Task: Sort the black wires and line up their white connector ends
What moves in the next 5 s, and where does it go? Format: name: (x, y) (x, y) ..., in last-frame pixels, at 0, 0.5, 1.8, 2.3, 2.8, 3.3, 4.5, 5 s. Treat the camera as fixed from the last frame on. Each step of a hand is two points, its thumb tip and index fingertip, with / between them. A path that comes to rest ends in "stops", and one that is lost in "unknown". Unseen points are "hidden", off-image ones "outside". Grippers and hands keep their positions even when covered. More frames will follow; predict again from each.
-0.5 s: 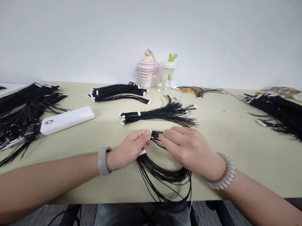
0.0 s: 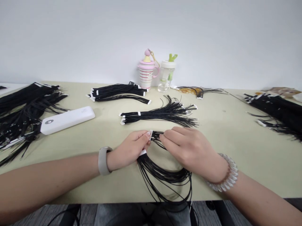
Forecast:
looped black wire bundle with white connectors: (168, 175) (168, 176) (167, 176) (166, 171) (166, 155) (164, 148) (166, 160) (165, 161)
left hand: (153, 131)/(148, 147) (153, 131)/(148, 146) (153, 132)/(148, 146) (151, 130)/(146, 145) (143, 124)/(142, 137) (139, 122)/(140, 136) (144, 126)/(144, 141) (146, 128)/(144, 143)
right hand: (166, 140)/(168, 146) (168, 141)/(169, 148) (162, 143)/(164, 148) (164, 138)/(166, 142) (167, 144)/(185, 144) (155, 165)/(162, 175) (171, 129)/(168, 129) (169, 133)/(169, 138)

